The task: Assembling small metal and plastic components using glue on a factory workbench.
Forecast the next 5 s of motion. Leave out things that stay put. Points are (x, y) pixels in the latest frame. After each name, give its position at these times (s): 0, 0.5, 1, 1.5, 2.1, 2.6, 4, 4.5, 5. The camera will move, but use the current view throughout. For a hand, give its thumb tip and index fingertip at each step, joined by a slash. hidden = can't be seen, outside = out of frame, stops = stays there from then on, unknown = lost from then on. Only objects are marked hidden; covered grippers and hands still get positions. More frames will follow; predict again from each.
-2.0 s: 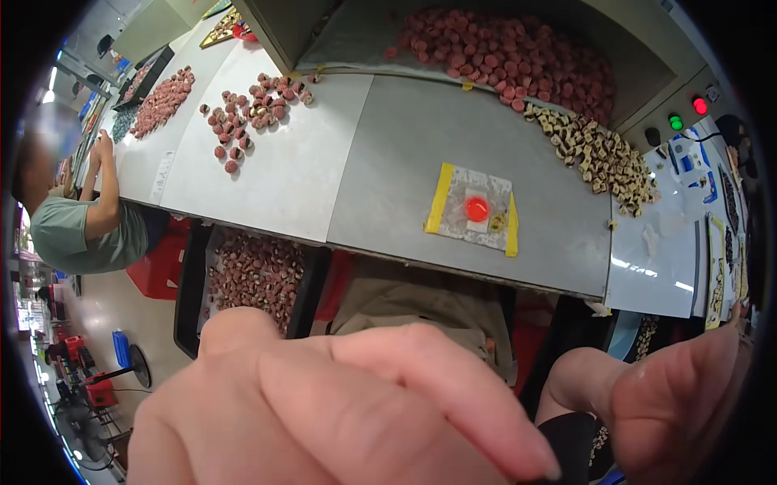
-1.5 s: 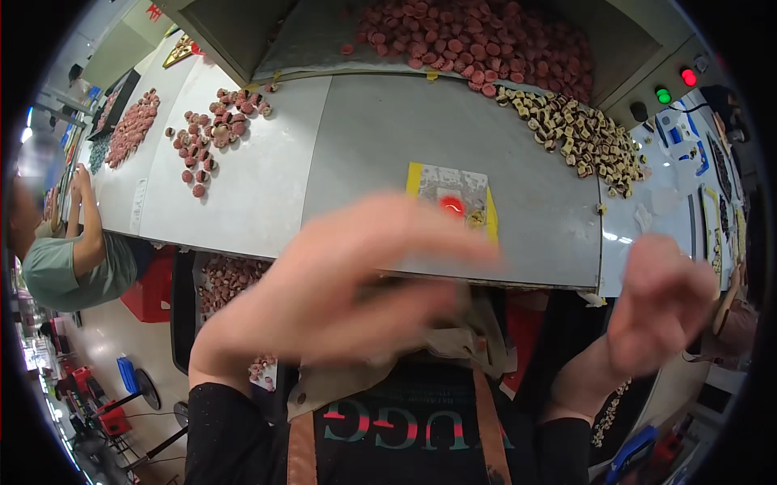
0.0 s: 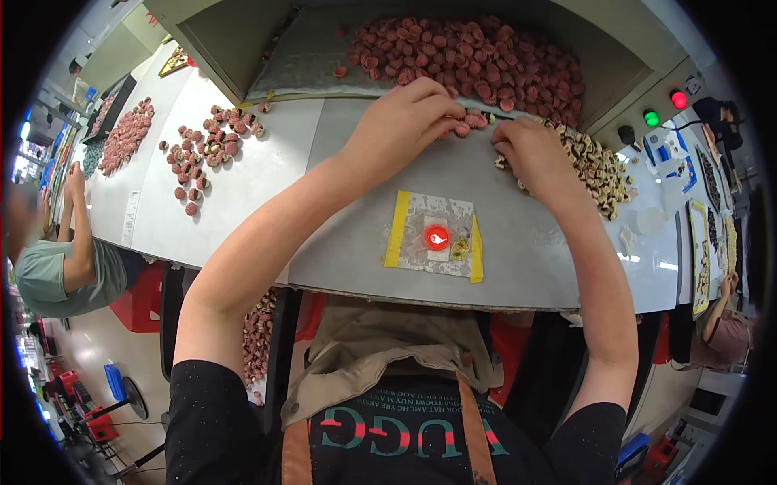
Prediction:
small doll head with pink cap: hidden hidden hidden (164, 249) (164, 249) (244, 238) (396, 288) (410, 323) (404, 323)
small cream and brown doll head: hidden hidden hidden hidden (503, 221) (507, 223) (491, 197) stops
handful of pink plastic caps: (470, 121) (431, 131) stops
left hand: (447, 128)/(453, 112) (366, 192)/(381, 175) (364, 215)/(371, 198) (353, 224)/(365, 206) (179, 243)/(164, 231) (251, 246)/(240, 231) (404, 298)/(384, 278) (416, 346)/(424, 309) (404, 324)/(416, 304)
right hand: (501, 146)/(502, 136) (512, 131)/(510, 121) (523, 195)/(523, 183) (515, 232)/(516, 216) (502, 222)/(506, 206) (504, 224)/(506, 210) (415, 303)/(419, 272) (421, 327)/(412, 304) (410, 335)/(398, 305)

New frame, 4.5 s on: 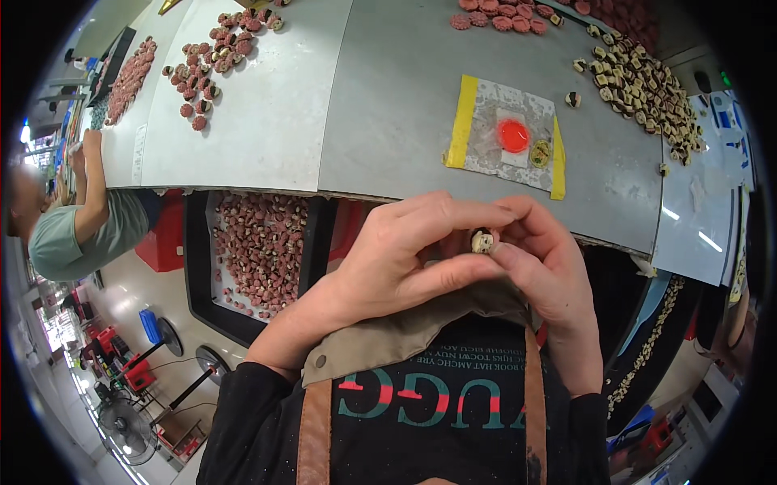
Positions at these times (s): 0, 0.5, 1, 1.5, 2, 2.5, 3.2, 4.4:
small doll head with pink cap: (482, 241) (475, 240) (472, 246) hidden hidden hidden (453, 236) (463, 223)
left hand: (487, 273)/(503, 223) (475, 242)/(494, 216) (469, 248)/(482, 224) (464, 248)/(469, 226) (449, 230)/(460, 215) (452, 243)/(453, 235) (449, 242)/(468, 214) (456, 243)/(443, 206)
right hand: (495, 248)/(484, 215) (483, 257)/(469, 216) (479, 259)/(460, 221) (471, 267)/(447, 229) (463, 248)/(444, 216) (456, 270)/(425, 241) (470, 245)/(467, 208) (454, 234)/(476, 204)

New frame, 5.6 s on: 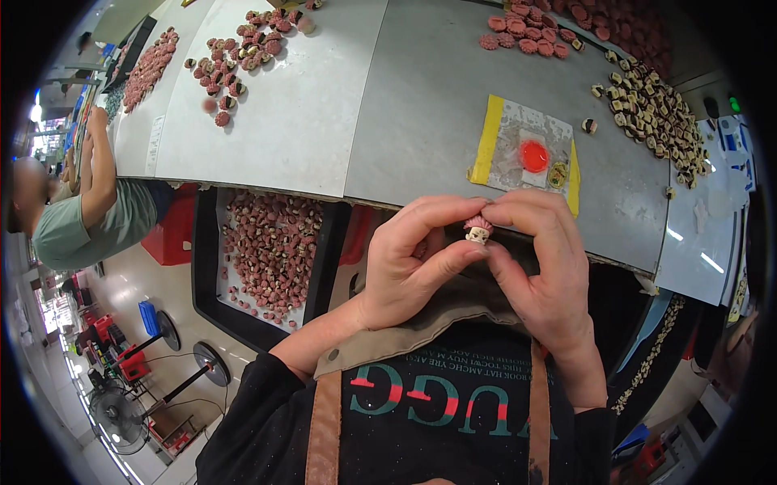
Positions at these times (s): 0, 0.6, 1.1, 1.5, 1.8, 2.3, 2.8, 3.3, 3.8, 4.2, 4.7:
small doll head with pink cap: (478, 230) (484, 236) (463, 226) (407, 125) (413, 120) (421, 114) (452, 129) (480, 165) (484, 160) (494, 167) (492, 168)
glue bottle with blue nozzle: hidden hidden hidden hidden hidden (710, 109) hidden (594, 208) (590, 201) (596, 197) (609, 197)
left hand: (475, 250)/(474, 204) (474, 253)/(478, 214) (454, 230)/(456, 199) (403, 130)/(400, 95) (420, 123)/(418, 90) (418, 116)/(418, 90) (452, 139)/(452, 100) (478, 186)/(473, 142) (484, 183)/(479, 137) (489, 187)/(485, 143) (493, 194)/(492, 146)
right hand: (492, 247)/(498, 218) (492, 246)/(499, 223) (494, 244)/(502, 217) (738, 202)/(738, 192) unknown

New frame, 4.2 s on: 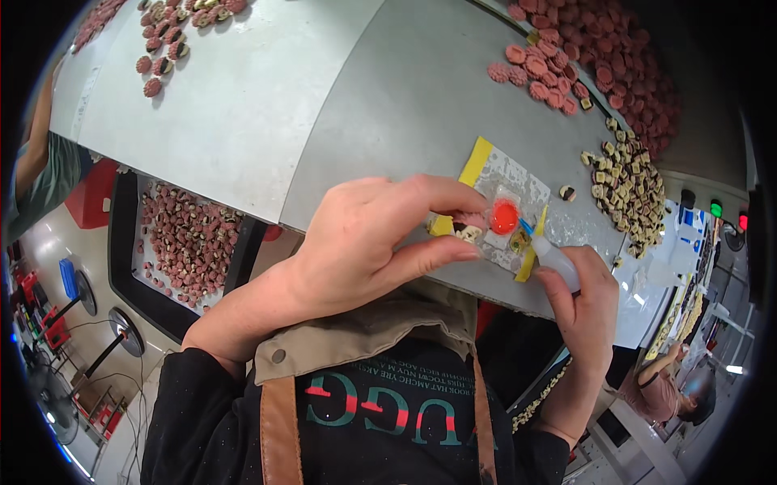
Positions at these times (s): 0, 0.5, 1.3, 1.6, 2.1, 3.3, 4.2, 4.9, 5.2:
glue bottle with blue nozzle: (554, 261) (568, 266) (542, 287) (540, 286) (536, 290) (546, 271) (565, 289) (542, 283) (537, 284)
left hand: (456, 246)/(469, 199) (460, 258)/(475, 206) (458, 262)/(463, 212) (459, 264)/(464, 214) (456, 263)/(462, 214) (455, 250)/(459, 198) (455, 257)/(471, 208) (458, 263)/(467, 211) (457, 264)/(463, 214)
right hand: (539, 275)/(552, 260) (554, 279)/(568, 261) (521, 306)/(538, 273) (528, 302)/(537, 274) (497, 312)/(539, 275) (536, 275)/(552, 263) (562, 299)/(563, 275) (527, 295)/(539, 269) (514, 302)/(536, 270)

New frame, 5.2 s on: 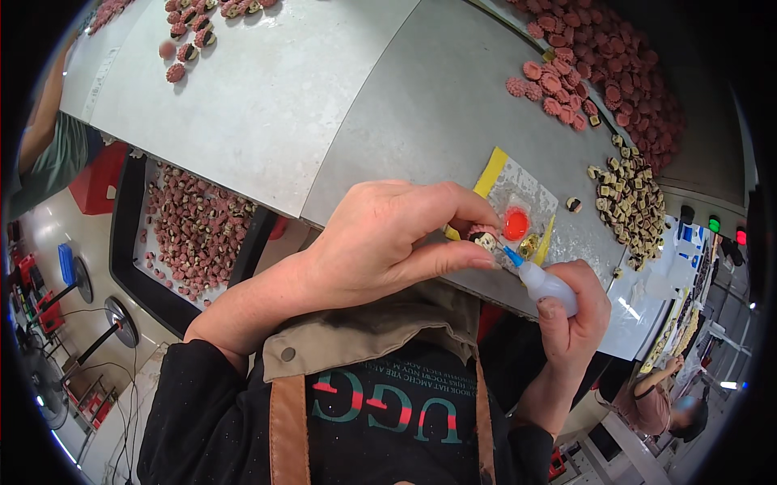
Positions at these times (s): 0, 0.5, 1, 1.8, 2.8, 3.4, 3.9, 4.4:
small doll head with pink cap: (483, 238) (482, 231) (485, 230) (486, 238) (484, 231) (452, 215) (455, 190) (453, 196)
glue bottle with blue nozzle: (546, 289) (543, 291) (557, 278) (552, 292) (547, 289) (672, 304) (687, 207) hidden
left hand: (475, 265)/(484, 218) (474, 257)/(483, 215) (473, 256)/(484, 206) (480, 267)/(495, 218) (476, 260)/(489, 214) (443, 227)/(457, 203) (450, 196)/(457, 168) (444, 208)/(457, 182)
right hand: (524, 304)/(545, 275) (530, 303)/(545, 277) (548, 280)/(561, 273) (554, 304)/(551, 278) (522, 304)/(556, 276) (673, 313)/(670, 283) (682, 201)/(689, 211) (673, 194)/(678, 194)

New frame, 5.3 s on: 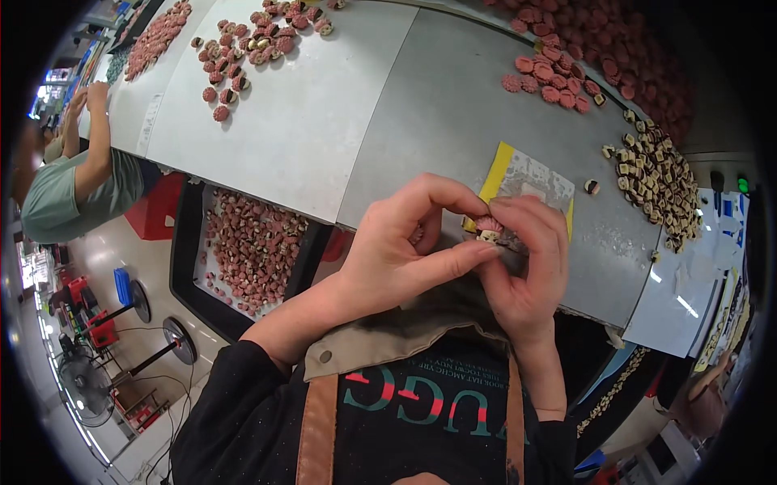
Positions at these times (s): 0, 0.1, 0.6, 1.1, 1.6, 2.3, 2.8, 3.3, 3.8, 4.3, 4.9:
left hand: (477, 255)/(469, 211) (478, 254)/(471, 212) (480, 247)/(475, 219) (485, 239)/(480, 214) (477, 239)/(474, 213) (475, 249)/(470, 224) (478, 254)/(473, 225) unknown
right hand: (480, 242)/(498, 209) (482, 241)/(499, 213) (488, 240)/(503, 217) (490, 235)/(510, 220) (489, 238)/(511, 222) (485, 242)/(502, 225) (482, 245)/(506, 230) unknown

